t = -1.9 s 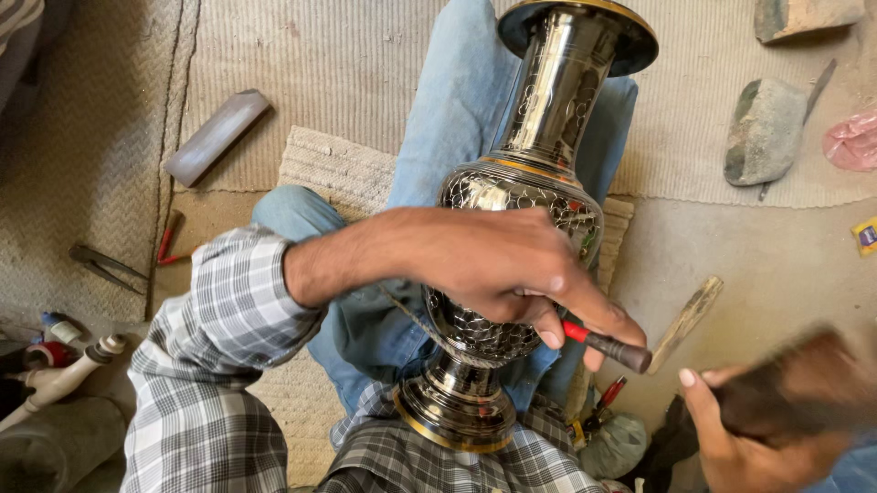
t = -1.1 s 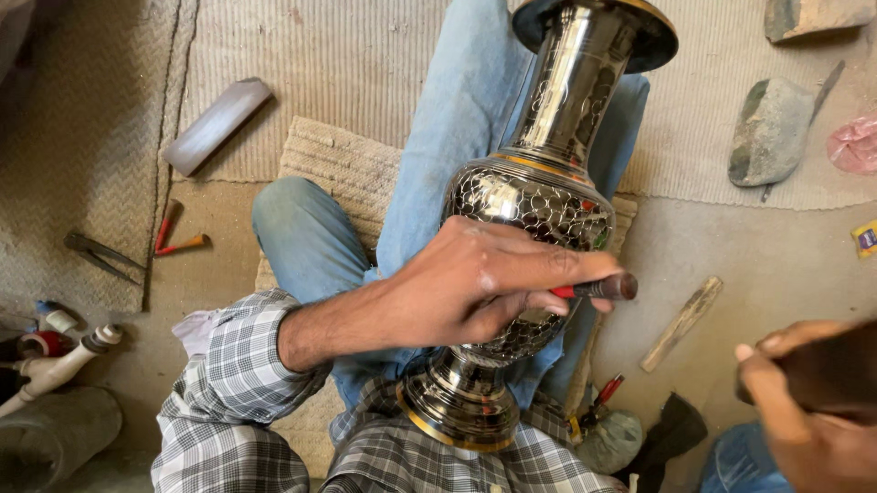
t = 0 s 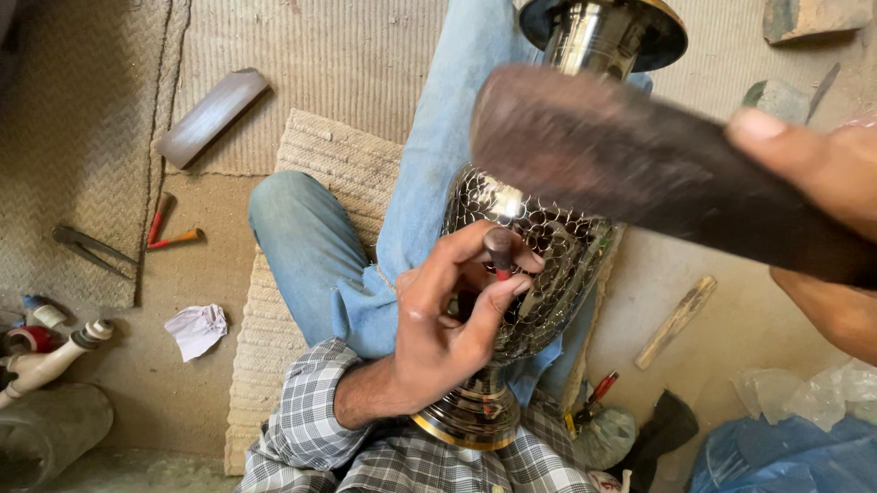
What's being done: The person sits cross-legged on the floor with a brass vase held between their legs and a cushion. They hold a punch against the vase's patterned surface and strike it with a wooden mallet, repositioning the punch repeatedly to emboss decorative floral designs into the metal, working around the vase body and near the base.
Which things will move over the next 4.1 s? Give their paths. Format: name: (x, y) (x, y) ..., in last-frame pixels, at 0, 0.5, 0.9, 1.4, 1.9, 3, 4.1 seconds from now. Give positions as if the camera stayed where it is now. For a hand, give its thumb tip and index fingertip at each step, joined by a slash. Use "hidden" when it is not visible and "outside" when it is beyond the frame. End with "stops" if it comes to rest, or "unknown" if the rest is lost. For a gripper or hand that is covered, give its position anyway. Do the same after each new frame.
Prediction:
red-handled metal punch: (502, 263) (520, 259) (537, 280) (488, 262) (497, 251) (587, 290) (549, 245)
dark wooden mallet: (678, 178) (702, 220) (689, 252) (652, 166) (656, 161) (721, 288) (701, 269)
left hand: (512, 277)/(502, 233) (532, 278)/(543, 214) (545, 308)/(582, 271) (508, 276)/(485, 234) (521, 268)/(490, 223) (573, 312)/(637, 271) (547, 266)/(586, 216)
right hand: (735, 231)/(710, 203) (797, 253)/(765, 185) (780, 297)/(760, 245) (756, 217)/(737, 107) (792, 196)/(727, 130) (742, 350)/(765, 318) (708, 331)/(763, 257)

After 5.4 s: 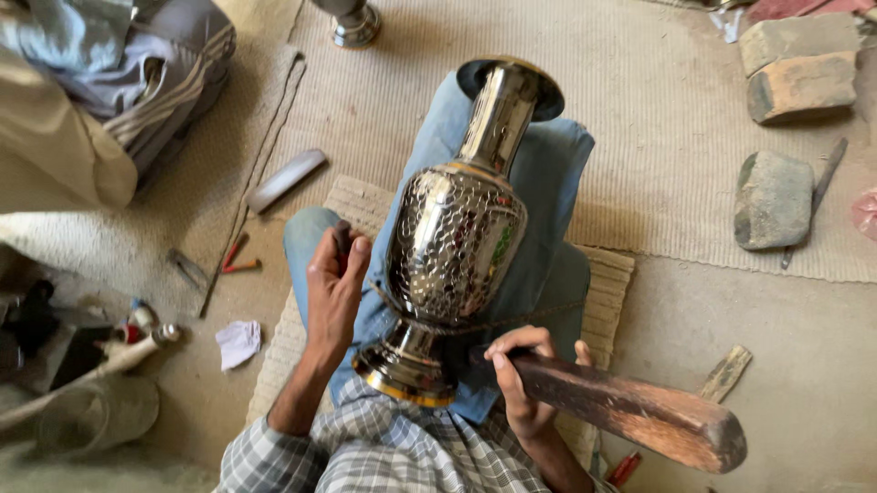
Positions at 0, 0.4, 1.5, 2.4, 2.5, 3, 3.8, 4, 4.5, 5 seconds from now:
red-handled metal punch: (343, 246) (426, 215) (496, 222) (471, 233) (456, 227) (494, 229) (474, 210) (490, 220) (506, 245) (485, 214)
dark wooden mallet: (617, 407) (655, 423) (797, 322) (624, 214) (648, 143) (676, 249) (789, 247) (735, 303) outside (759, 193)
left hand: (358, 236)/(365, 250) (437, 231)/(437, 196) (498, 246)/(518, 187) (487, 243)/(463, 202) (480, 241)/(450, 198) (502, 251)/(509, 187) (484, 235)/(490, 179) (493, 248)/(510, 182) (498, 256)/(529, 219) (491, 236)/(488, 170)
right hand: (504, 356)/(586, 331) (512, 373)/(568, 328) (718, 332)/(756, 326) (733, 247)/(656, 168) (752, 235)/(682, 151) (783, 311)/(748, 190) (733, 335)/(786, 271) (711, 364)/(794, 291) (806, 405)/(832, 417) (769, 297)/(780, 241)

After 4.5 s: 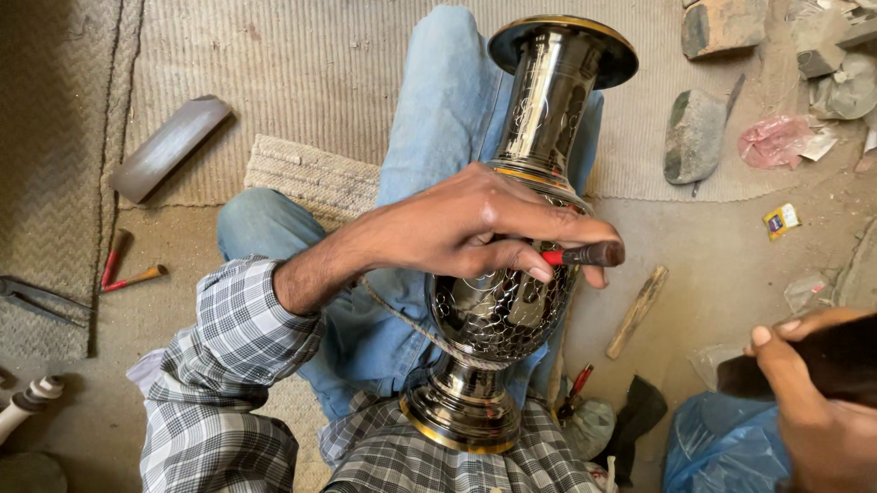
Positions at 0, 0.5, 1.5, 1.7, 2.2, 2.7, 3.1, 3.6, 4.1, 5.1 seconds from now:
red-handled metal punch: (565, 256) (536, 221) (532, 224) (538, 231) (588, 284) (585, 328) (568, 268) (521, 238) (489, 245) (585, 293)
dark wooden mallet: (815, 363) (755, 165) (705, 138) (854, 185) (743, 324) (791, 421) (809, 254) (663, 178) (643, 120) (736, 314)
left hand: (543, 262)/(606, 234) (537, 242)/(547, 171) (541, 249)/(537, 168) (547, 254)/(555, 179) (572, 301)/(632, 262) (552, 321)/(646, 338) (559, 280)/(610, 230) (528, 254)/(527, 202) (512, 262)/(485, 211) (545, 287)/(632, 273)
right hand: (762, 337)/(783, 345) (752, 259)/(773, 214) (778, 209)/(764, 141) (783, 252)/(793, 209) (729, 351)/(749, 335) (715, 369)/(750, 361) (734, 322)/(756, 301) (757, 251)/(731, 167) (761, 220)/(665, 141) (734, 349)/(747, 351)

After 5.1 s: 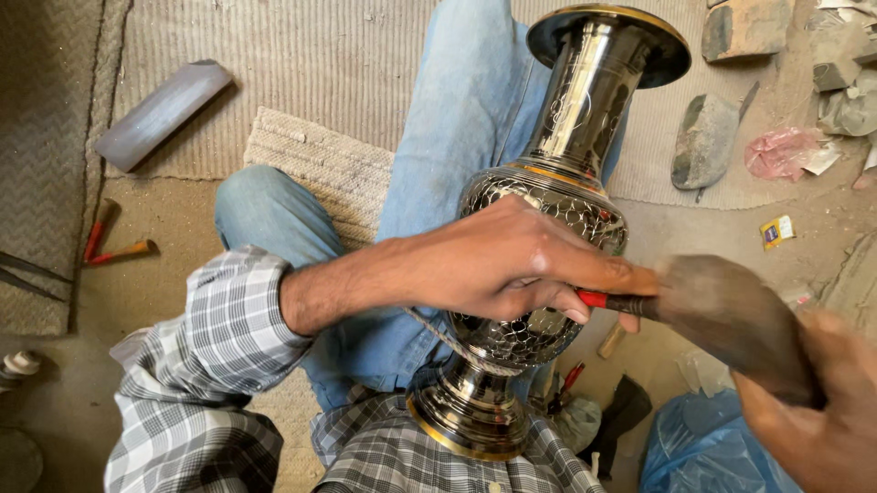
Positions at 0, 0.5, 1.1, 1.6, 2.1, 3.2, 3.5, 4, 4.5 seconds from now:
red-handled metal punch: (603, 300) (603, 349) (602, 349) (604, 328) (580, 284) (486, 258) (482, 265) (360, 280) (341, 297)
dark wooden mallet: (740, 326) (777, 433) (821, 454) (821, 407) (751, 280) (594, 155) (599, 200) (639, 286) (533, 369)
left hand: (560, 290)/(656, 284) (565, 355)/(665, 364) (565, 356)/(670, 374) (575, 338)/(659, 323) (551, 288)/(608, 251) (512, 272)/(479, 229) (506, 268)/(462, 231) (380, 280)/(337, 251) (360, 296)/(317, 271)
right hand: (734, 359)/(748, 363) (710, 386)/(743, 383) (747, 389)/(752, 398) (733, 370)/(761, 377) (745, 323)/(757, 276) (735, 165)/(616, 103) (723, 176)/(591, 142) (601, 288)/(610, 271) (539, 375)/(537, 337)

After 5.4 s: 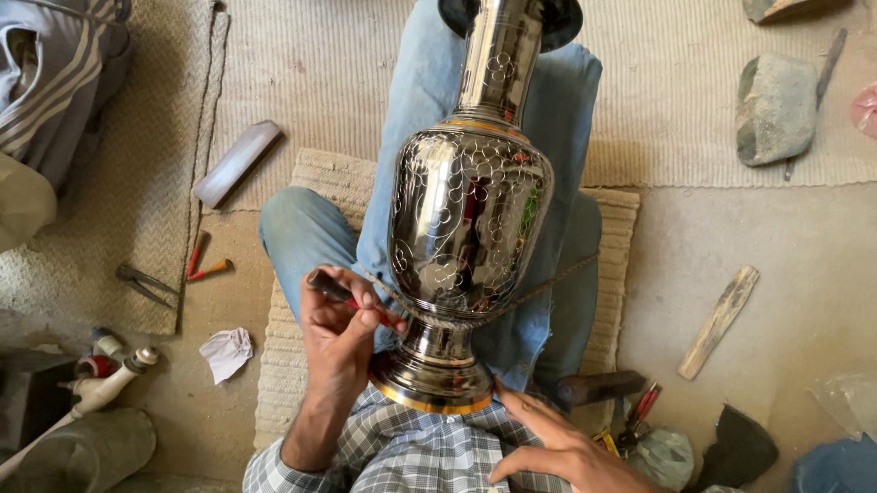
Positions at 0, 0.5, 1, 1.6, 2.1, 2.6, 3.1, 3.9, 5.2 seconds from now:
red-handled metal punch: (356, 303) (385, 331) (362, 313) (326, 307) (323, 299) (334, 281) (282, 196) (534, 253) (540, 226)
dark wooden mallet: (599, 388) (599, 388) (599, 388) (599, 388) (599, 388) (575, 390) (644, 368) (605, 313) (620, 290)
left hand: (376, 316)/(346, 280) (402, 346)/(372, 304) (379, 323)/(345, 288) (344, 312)/(307, 280) (341, 302)/(315, 265) (346, 285)/(340, 252) (302, 202)/(286, 157) (512, 266)/(590, 234) (533, 240)/(590, 201)
right hand: (514, 489)/(499, 477) (514, 490)/(493, 459) outside/(471, 463) (487, 479)/(459, 456) (498, 478)/(474, 443) (598, 392)/(585, 344) (596, 367)/(612, 357) (531, 364)/(556, 345) (570, 329)/(622, 295)

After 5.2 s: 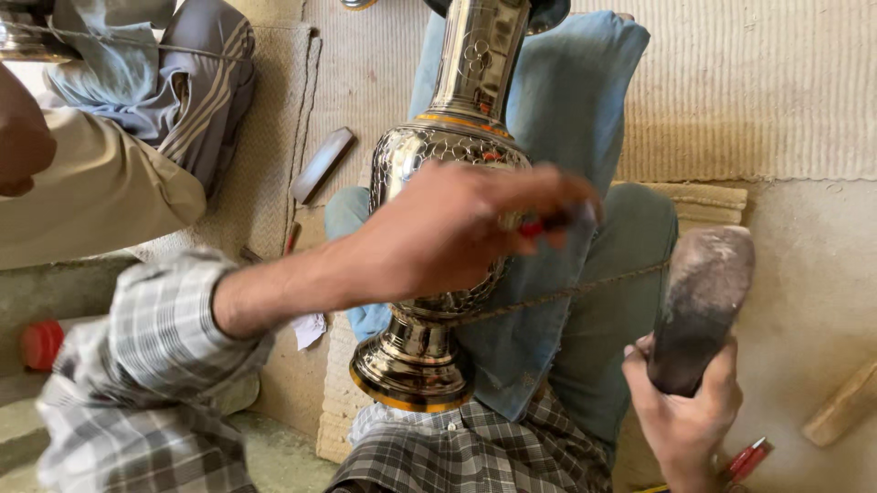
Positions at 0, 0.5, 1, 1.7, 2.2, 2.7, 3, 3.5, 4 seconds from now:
red-handled metal punch: (544, 225) (441, 222) (449, 240) (546, 263) (547, 285) (518, 235) (458, 237) (430, 229) (493, 224)
dark wooden mallet: (699, 310) (630, 214) (592, 216) (665, 278) (675, 346) (680, 243) (615, 220) (643, 85) (646, 213)
left hand: (543, 241)/(600, 197) (465, 229)/(433, 186) (470, 235)/(452, 223) (520, 281)/(580, 255) (518, 301)/(599, 285) (486, 250)/(538, 212) (463, 241)/(456, 195) (452, 237)/(413, 200) (488, 244)/(506, 170)
right hand: (632, 349)/(705, 316) (684, 270)/(691, 204) (728, 281)/(655, 203) (634, 331)/(695, 275) (617, 361)/(645, 372) (674, 312)/(719, 251) (708, 286)/(689, 182) (714, 248)/(713, 115) (708, 279)/(698, 161)

